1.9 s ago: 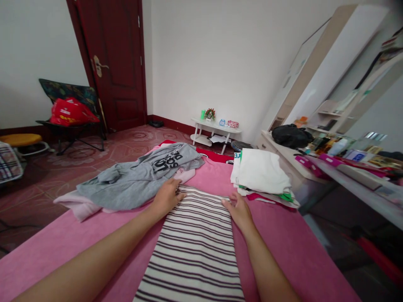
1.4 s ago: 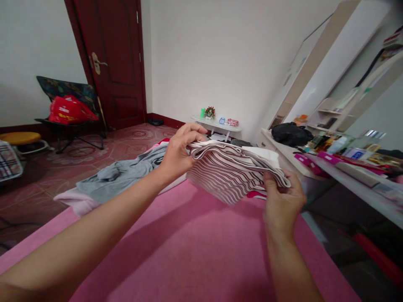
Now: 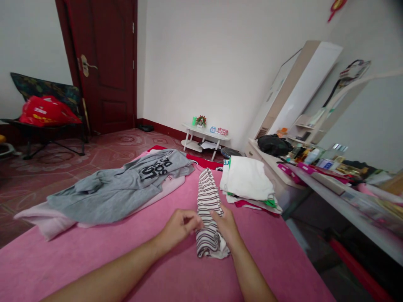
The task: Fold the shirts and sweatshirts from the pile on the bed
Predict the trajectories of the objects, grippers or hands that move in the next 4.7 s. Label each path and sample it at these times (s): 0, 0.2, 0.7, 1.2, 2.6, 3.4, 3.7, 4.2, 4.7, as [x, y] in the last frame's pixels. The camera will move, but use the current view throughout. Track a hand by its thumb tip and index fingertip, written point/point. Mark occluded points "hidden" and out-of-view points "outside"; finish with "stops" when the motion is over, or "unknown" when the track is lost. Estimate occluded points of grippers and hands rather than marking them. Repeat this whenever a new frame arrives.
black and white striped shirt: [210, 214] [224, 200] [254, 167] [252, 178] stops
gray sweatshirt with black lettering: [123, 186] [123, 186] [123, 186] [123, 186] [123, 186] [123, 186] [125, 181] [118, 188] [161, 261]
left hand: [202, 220]/[202, 230] [191, 207]/[190, 216] [193, 211]/[192, 218] [193, 212]/[192, 219] [192, 215]/[194, 219] [148, 182]/[139, 168] [149, 185]/[143, 172] [178, 185]/[180, 189] [177, 190]/[181, 188]
right hand: [209, 209]/[208, 204] [231, 190]/[228, 187] [255, 167]/[255, 165] [270, 171]/[271, 171] [200, 205]/[203, 194] [204, 208]/[204, 201] [204, 208]/[204, 201] [213, 198]/[211, 194] [190, 209]/[191, 197]

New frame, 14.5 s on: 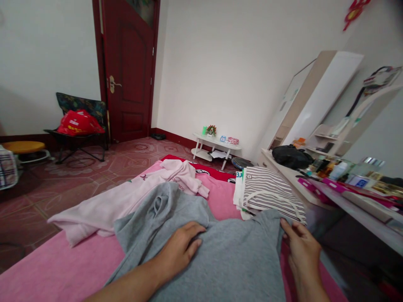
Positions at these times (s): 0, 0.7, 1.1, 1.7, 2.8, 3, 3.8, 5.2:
gray sweatshirt with black lettering: [211, 256] [204, 255] [176, 261] [178, 260] [189, 253] [199, 255] [194, 279] [181, 276]
left hand: [200, 242]/[209, 233] [174, 207]/[176, 187] [174, 212]/[179, 190] [177, 204]/[178, 189] [167, 187]/[164, 192] [167, 187]/[163, 192] [169, 200]/[165, 200] [104, 275]/[119, 236]
right hand: [281, 220]/[286, 219] [290, 216]/[290, 216] outside [221, 250]/[219, 241] [254, 233]/[254, 235] [320, 230]/[324, 230] unknown

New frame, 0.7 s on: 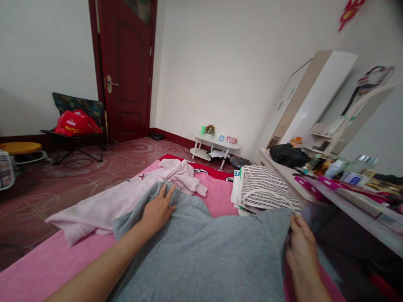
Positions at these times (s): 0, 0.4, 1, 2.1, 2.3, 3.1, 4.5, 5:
gray sweatshirt with black lettering: [201, 252] [174, 257] [176, 257] [187, 250] [197, 251] [192, 275] [179, 272] [177, 277]
left hand: [172, 206]/[174, 186] [172, 210]/[177, 189] [175, 202]/[176, 188] [165, 186]/[162, 190] [165, 186]/[161, 190] [167, 198]/[163, 198] [103, 271]/[117, 233] outside/[93, 293]
right hand: [285, 212]/[285, 212] outside [219, 247]/[217, 238] [251, 229]/[251, 232] [314, 225]/[318, 225] unknown

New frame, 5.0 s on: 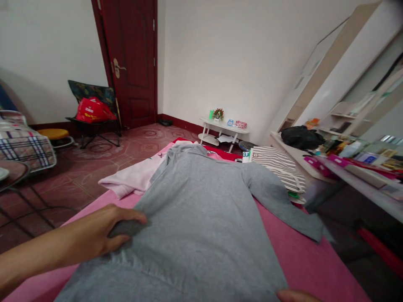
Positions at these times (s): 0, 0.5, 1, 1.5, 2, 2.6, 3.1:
gray sweatshirt with black lettering: [198, 222] [203, 200] [202, 194] [201, 195] [201, 195] [196, 202] [193, 204]
left hand: [125, 241]/[144, 225] [201, 204]/[205, 193] [206, 170]/[205, 170] unknown

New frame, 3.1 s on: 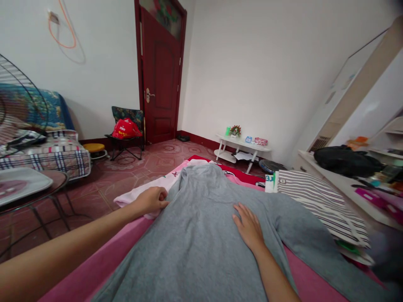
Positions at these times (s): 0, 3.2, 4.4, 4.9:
gray sweatshirt with black lettering: [205, 239] [239, 239] [237, 231] [234, 231]
left hand: [168, 202]/[165, 199] outside [220, 222]/[228, 208] [220, 221]/[227, 208]
right hand: [236, 216]/[235, 207] [244, 182]/[244, 186] [223, 176]/[229, 170] [220, 176]/[222, 171]

